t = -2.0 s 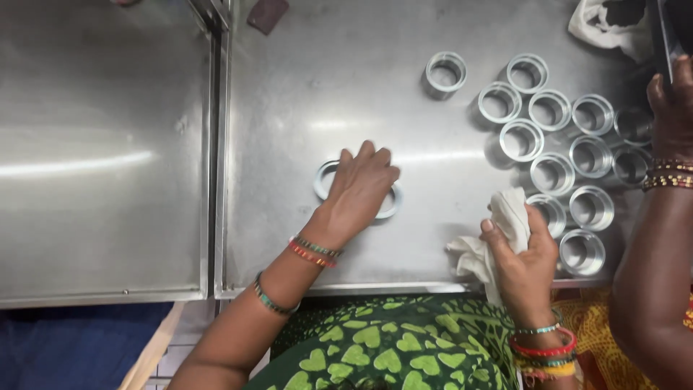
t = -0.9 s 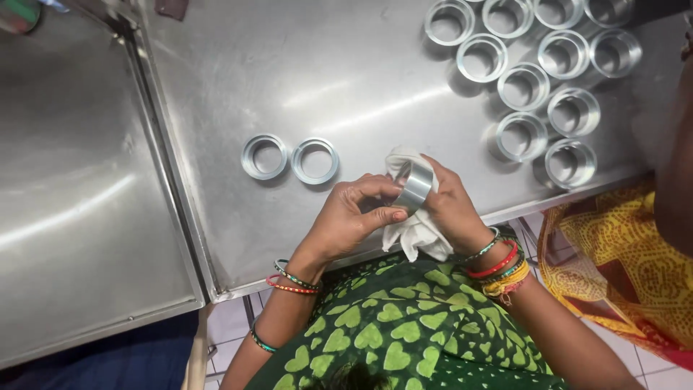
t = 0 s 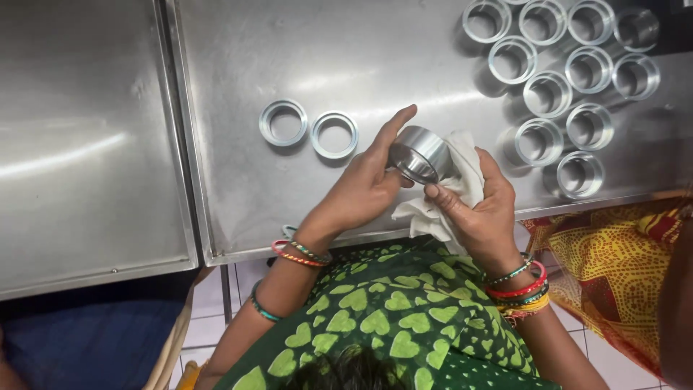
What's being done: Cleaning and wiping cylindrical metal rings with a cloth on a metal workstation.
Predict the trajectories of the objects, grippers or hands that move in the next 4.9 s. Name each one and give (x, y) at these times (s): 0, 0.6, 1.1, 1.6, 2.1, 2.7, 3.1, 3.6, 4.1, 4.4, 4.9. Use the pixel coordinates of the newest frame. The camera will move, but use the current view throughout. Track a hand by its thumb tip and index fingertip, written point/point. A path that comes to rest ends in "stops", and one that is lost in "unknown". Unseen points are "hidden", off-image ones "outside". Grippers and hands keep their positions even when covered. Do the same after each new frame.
white cloth: (453, 190) (494, 172) (592, 171) (437, 180) (449, 175) (466, 197) (505, 192) (549, 202) (457, 196) (445, 235) (448, 244)
shiny metal ring: (418, 154) (329, 183) (307, 182) stops
shiny metal ring: (538, 142) (538, 142) (538, 142) (432, 180) (447, 189) (439, 178) (396, 210) (388, 206) stops
shiny metal ring: (548, 94) (548, 94) (548, 94) (548, 94) (548, 94) (548, 94) (548, 94) (548, 94) (461, 201) (466, 208) (466, 213)
left hand: (401, 169)/(419, 104) (322, 173)/(335, 150) (495, 188)/(521, 161) (436, 207)/(440, 188) (438, 217)/(438, 198) (417, 181)/(433, 117) (365, 186)/(377, 171) (490, 168)/(525, 137) (438, 223)/(434, 205) (440, 240)/(443, 215) (457, 248)/(454, 226)
right hand: (430, 187)/(444, 146) (477, 164)/(488, 139) (570, 158)/(594, 145) (436, 190)/(440, 161) (436, 191)/(431, 155) (440, 202)/(457, 158) (480, 187)/(492, 161) (517, 201)/(536, 176) (467, 209)/(470, 174) (442, 201)/(433, 174) (452, 208)/(436, 181)

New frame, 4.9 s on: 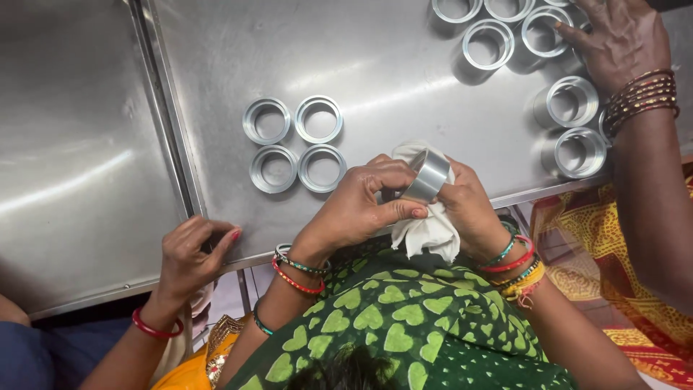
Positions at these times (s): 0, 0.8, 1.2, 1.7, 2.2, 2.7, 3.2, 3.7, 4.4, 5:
white cloth: (427, 219) (470, 158) (469, 187) (456, 155) (475, 166) (454, 149) (451, 157) (471, 158) (425, 151) (434, 195)
shiny metal ring: (426, 178) (372, 142) (390, 139) (416, 122) (389, 139) (419, 132) (412, 140) (328, 123) stops
shiny metal ring: (487, 44) (487, 44) (487, 44) (487, 44) (487, 44) (487, 44) (487, 44) (487, 44) (413, 159) (411, 149)
left hand: (425, 216)/(424, 197) (358, 128)/(363, 103) (372, 138)/(380, 107) (393, 145)/(399, 84) (368, 132)/(366, 110) (402, 151)/(402, 118) (399, 140)/(401, 107) (358, 123)/(383, 82) (411, 191)/(408, 180) (419, 187)/(413, 162)
right hand: (427, 182)/(410, 157) (443, 160)/(456, 128) (451, 183)/(463, 156) (425, 155)/(448, 121) (450, 162)/(465, 137) (426, 161)/(444, 126) (425, 172)/(441, 136) (445, 167)/(464, 136) (415, 166)/(414, 135) (428, 167)/(418, 140)

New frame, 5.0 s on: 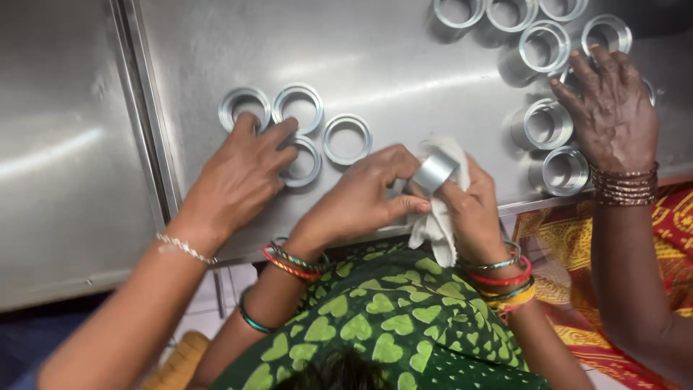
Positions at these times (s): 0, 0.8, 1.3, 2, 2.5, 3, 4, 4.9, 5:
white cloth: (442, 211) (479, 185) (460, 180) (425, 215) (421, 219) (452, 190) (500, 173) (427, 217) (458, 170)
shiny metal ring: (346, 139) (365, 135) (270, 115) (270, 115) (270, 115) hidden hidden hidden hidden
shiny metal ring: (434, 172) (277, 160) (208, 155) hidden hidden hidden hidden hidden hidden
shiny metal ring: (547, 124) (547, 124) (476, 135) (429, 176) (417, 174) (398, 156) (258, 136) hidden hidden
shiny metal ring: (564, 171) (564, 171) (564, 171) (564, 171) (564, 171) (564, 171) (417, 177) (425, 175) (424, 159)
left hand: (432, 207)/(426, 178) (348, 137)/(358, 120) (349, 133)/(356, 106) (420, 214)/(422, 195) (418, 214)/(411, 191) (382, 153)/(384, 115) (413, 207)/(418, 195) (423, 217)/(420, 188) (411, 198)/(414, 170)
right hand: (438, 182)/(429, 152) (471, 174)/(486, 153) (453, 179)/(474, 141) (422, 180)/(414, 148) (417, 182)/(405, 161) (430, 198)/(449, 162) (479, 174)/(504, 140) (432, 181)/(420, 149) (439, 177)/(442, 136)

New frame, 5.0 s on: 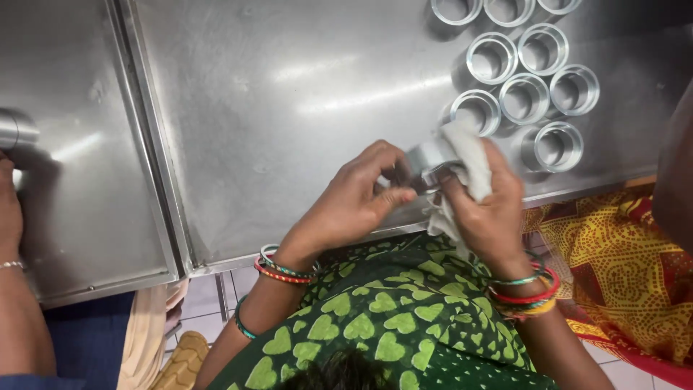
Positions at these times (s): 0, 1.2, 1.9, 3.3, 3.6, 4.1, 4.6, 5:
white cloth: (463, 173) (522, 190) (439, 189) (465, 204) (424, 205) (393, 198) (461, 213) (468, 222)
shiny metal ring: (430, 163) (253, 127) hidden hidden hidden hidden hidden hidden
shiny metal ring: (474, 113) (440, 156) (446, 197) (437, 172) (429, 163) (410, 162) (332, 160) (285, 141)
left hand: (416, 201)/(419, 173) (434, 182)/(445, 165) (454, 231)/(455, 217) (423, 176)/(443, 132) (416, 152)/(430, 136) (402, 138)/(410, 141) (340, 166)/(334, 133) (449, 131)/(483, 98)
right hand: (444, 180)/(447, 138) (507, 188)/(519, 163) (456, 211)/(448, 167) (436, 209)/(458, 170) (417, 216)/(427, 174) (405, 217)/(377, 176) (474, 227)/(437, 178) (464, 215)/(453, 186)

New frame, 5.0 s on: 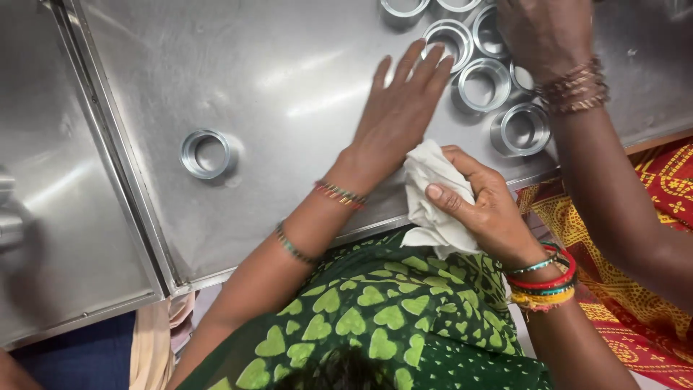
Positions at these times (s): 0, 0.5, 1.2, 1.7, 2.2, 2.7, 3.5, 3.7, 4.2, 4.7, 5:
white cloth: (435, 197) (388, 160) (415, 217) (402, 173) (475, 177) (502, 160) (423, 221) (429, 193) (374, 180) (353, 166) (328, 149)
shiny metal ring: (447, 46) (395, 158) (398, 162) (348, 134) (267, 156) stops
shiny metal ring: (483, 85) (483, 85) (483, 85) (483, 85) (483, 85) (410, 142) (425, 173) (408, 156) (356, 131) (332, 121) (313, 98)
left hand: (410, 107)/(436, 66) (390, 182)/(388, 168) (401, 209)/(399, 193) (346, 144)/(346, 99) (312, 138)/(334, 112) (409, 179)/(403, 165) (415, 215)/(414, 199) (404, 195)/(394, 180) (346, 123)/(366, 110) (337, 95)/(353, 104) (310, 83)/(334, 86)
right hand: (428, 191)/(418, 163) (406, 171)/(401, 144) (400, 176)/(384, 153) (380, 174)/(385, 135) (457, 163)/(464, 138) (483, 157)/(503, 131) (418, 178)/(404, 142) (413, 174)/(400, 150) (370, 191)/(371, 148) (379, 172)/(345, 145) (347, 165)/(324, 135)

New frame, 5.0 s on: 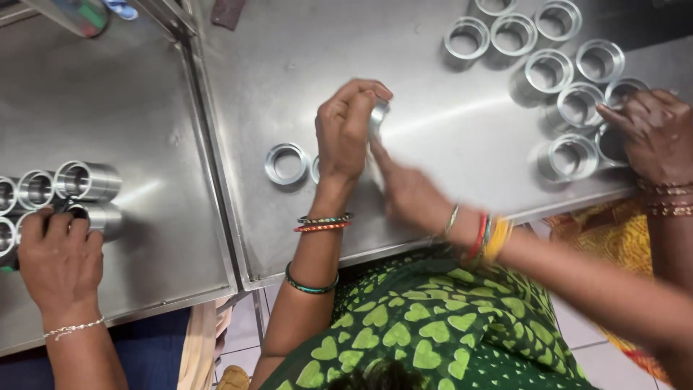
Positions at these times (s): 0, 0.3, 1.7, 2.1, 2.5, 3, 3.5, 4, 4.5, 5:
white cloth: (375, 157) (454, 212) (486, 214) (502, 219) (592, 190) (531, 168) (449, 153) (459, 147) (481, 143) (452, 153)
shiny metal ring: (375, 110) (403, 123) (378, 133) (311, 134) stops
shiny metal ring: (572, 157) (572, 157) (572, 157) (572, 157) (519, 156) (482, 145) (465, 175) (467, 177) (426, 173) (319, 187)
left hand: (366, 96)/(387, 99) (388, 129)/(407, 103) (402, 136)/(390, 111) (466, 161)/(488, 127) (484, 201)/(480, 190) (442, 134)/(446, 147) (453, 163)/(454, 154) (465, 184)/(466, 174) (448, 180)/(441, 154) (410, 130)/(405, 71)
right hand: (391, 174)/(372, 144) (386, 176)/(381, 127) (483, 181)/(441, 176) (500, 210)/(485, 179) (580, 176)/(591, 145) (520, 158)/(537, 128) (463, 153)/(464, 131) (462, 167)/(453, 126) (469, 150)/(459, 116) (420, 162)/(436, 112)

